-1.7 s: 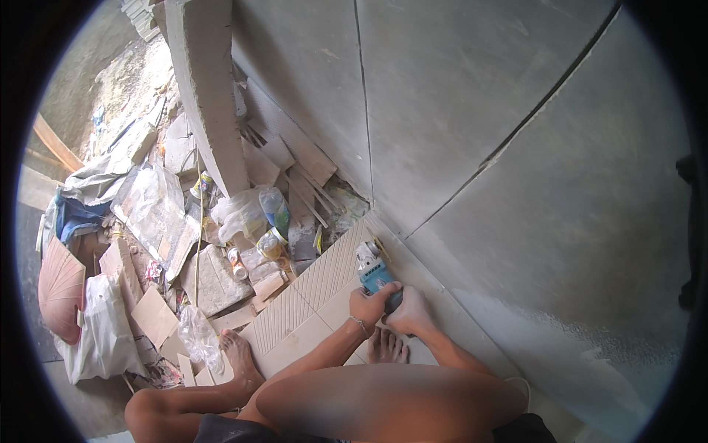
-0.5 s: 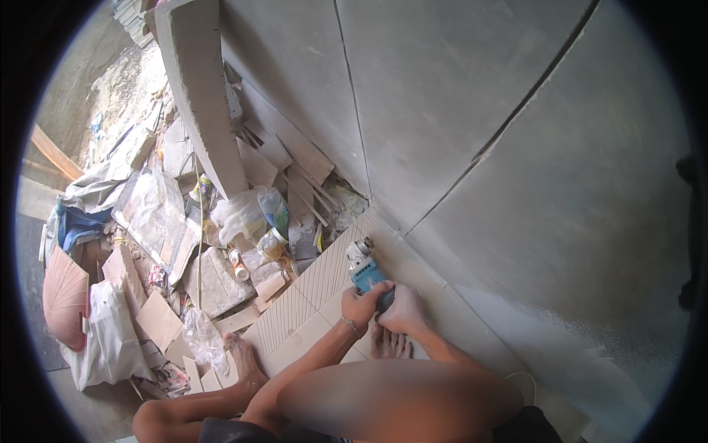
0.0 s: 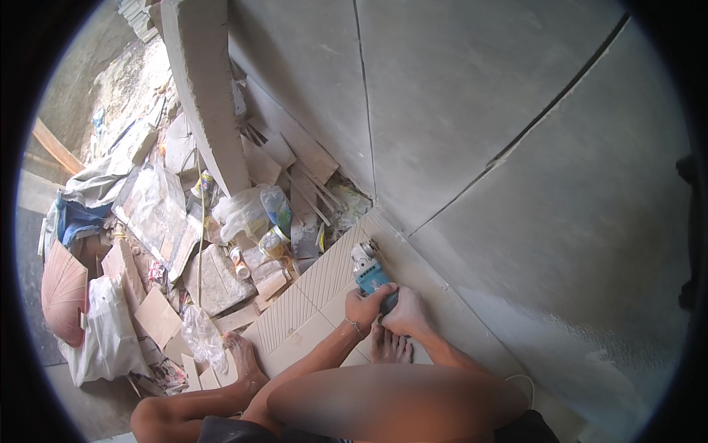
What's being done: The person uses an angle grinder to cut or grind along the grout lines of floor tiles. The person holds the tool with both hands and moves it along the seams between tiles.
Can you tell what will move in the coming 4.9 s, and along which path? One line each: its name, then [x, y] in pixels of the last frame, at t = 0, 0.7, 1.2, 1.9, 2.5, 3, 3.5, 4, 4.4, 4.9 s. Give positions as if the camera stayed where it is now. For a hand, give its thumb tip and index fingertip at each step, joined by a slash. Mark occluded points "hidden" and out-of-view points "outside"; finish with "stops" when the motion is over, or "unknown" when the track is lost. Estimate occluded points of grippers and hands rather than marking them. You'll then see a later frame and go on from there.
teal angle grinder: [372, 276] [363, 264] [370, 273] [365, 267] [372, 276] [374, 279] [361, 275] [364, 278] [368, 280] [364, 276]

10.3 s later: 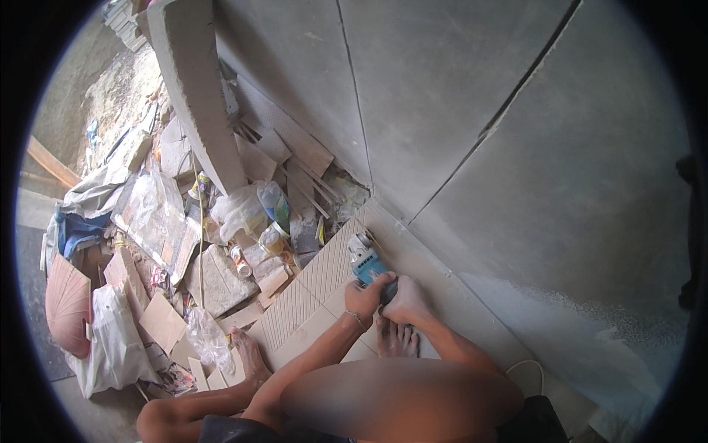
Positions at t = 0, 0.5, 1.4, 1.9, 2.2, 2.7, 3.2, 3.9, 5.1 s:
left hand: [390, 277]/[385, 277] [393, 281]/[389, 283] [378, 285]/[370, 288] [383, 288]/[374, 296] [379, 286]/[372, 290] [383, 279]/[371, 281] [381, 277]/[369, 281] [380, 276]/[371, 279] [381, 280]/[374, 285]
right hand: [383, 311]/[391, 290] [385, 311]/[393, 294] [368, 306]/[379, 289] stops

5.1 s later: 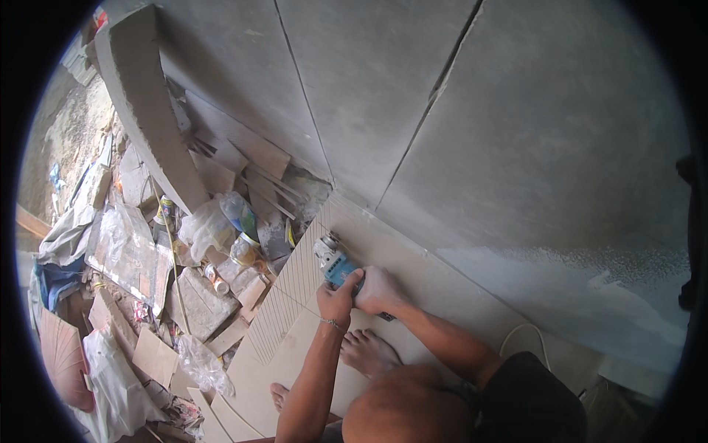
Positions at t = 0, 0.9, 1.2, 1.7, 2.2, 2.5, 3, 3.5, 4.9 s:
teal angle grinder: [337, 267] [340, 269] [341, 269] [320, 271] [334, 268] [334, 268] [335, 268] [335, 268] [339, 273]
left hand: [358, 272]/[352, 278] [361, 275]/[355, 279] [361, 274]/[355, 280] [342, 280]/[335, 288] [353, 276]/[347, 283] [353, 274]/[344, 286] [354, 274]/[345, 284] [354, 274]/[346, 284] [359, 280]/[352, 286]
right hand: [349, 299]/[364, 285] [351, 300]/[365, 285] [352, 299]/[365, 283] [338, 300]/[348, 286] [345, 299]/[358, 284] [344, 299]/[359, 284] [346, 299]/[361, 284] [344, 299]/[360, 284] [349, 303]/[364, 289]

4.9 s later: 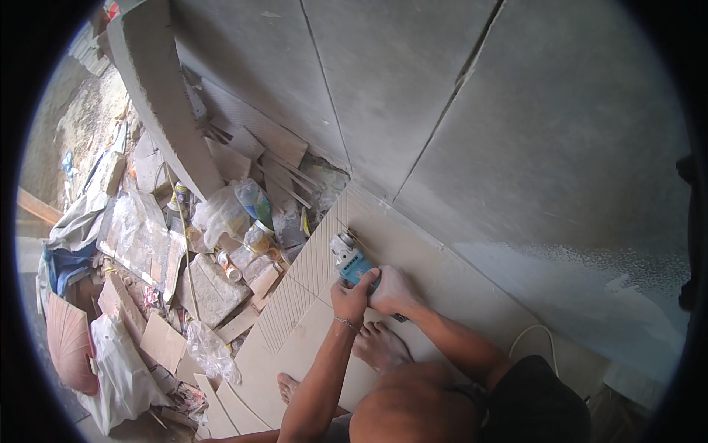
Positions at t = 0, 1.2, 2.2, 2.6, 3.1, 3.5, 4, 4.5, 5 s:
teal angle grinder: [354, 264] [349, 264] [347, 268] [347, 265] [348, 266] [351, 267] [351, 268] [352, 268] [343, 274]

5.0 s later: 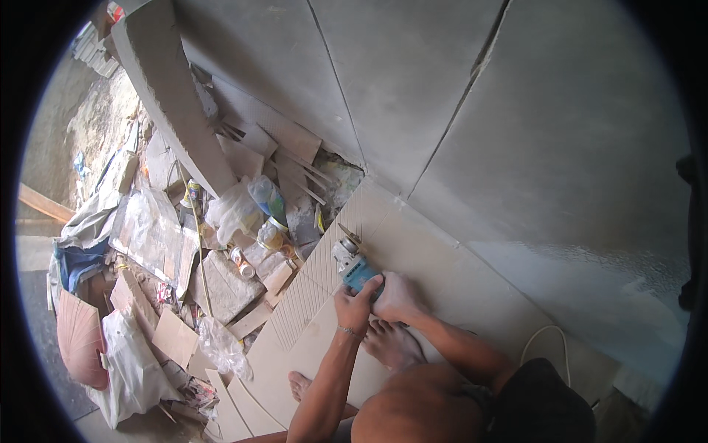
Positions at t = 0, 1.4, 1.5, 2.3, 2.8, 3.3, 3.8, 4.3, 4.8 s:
teal angle grinder: [357, 271] [362, 268] [362, 269] [353, 269] [296, 280] [328, 284] [384, 292] [388, 241] [392, 235]
left hand: [377, 277]/[371, 283] [382, 276]/[377, 282] [382, 275]/[377, 281] [371, 277]/[367, 286] [318, 289]/[316, 293] [339, 300]/[340, 289] [394, 313]/[399, 304] [409, 250]/[404, 262] [410, 231]/[399, 239]
right hand: [369, 301]/[384, 286] [374, 298]/[390, 285] [374, 298]/[390, 285] [366, 299]/[381, 288] [314, 317]/[331, 292] [335, 315]/[350, 300] [376, 327]/[384, 310] [385, 271]/[393, 255] [401, 254]/[404, 244]

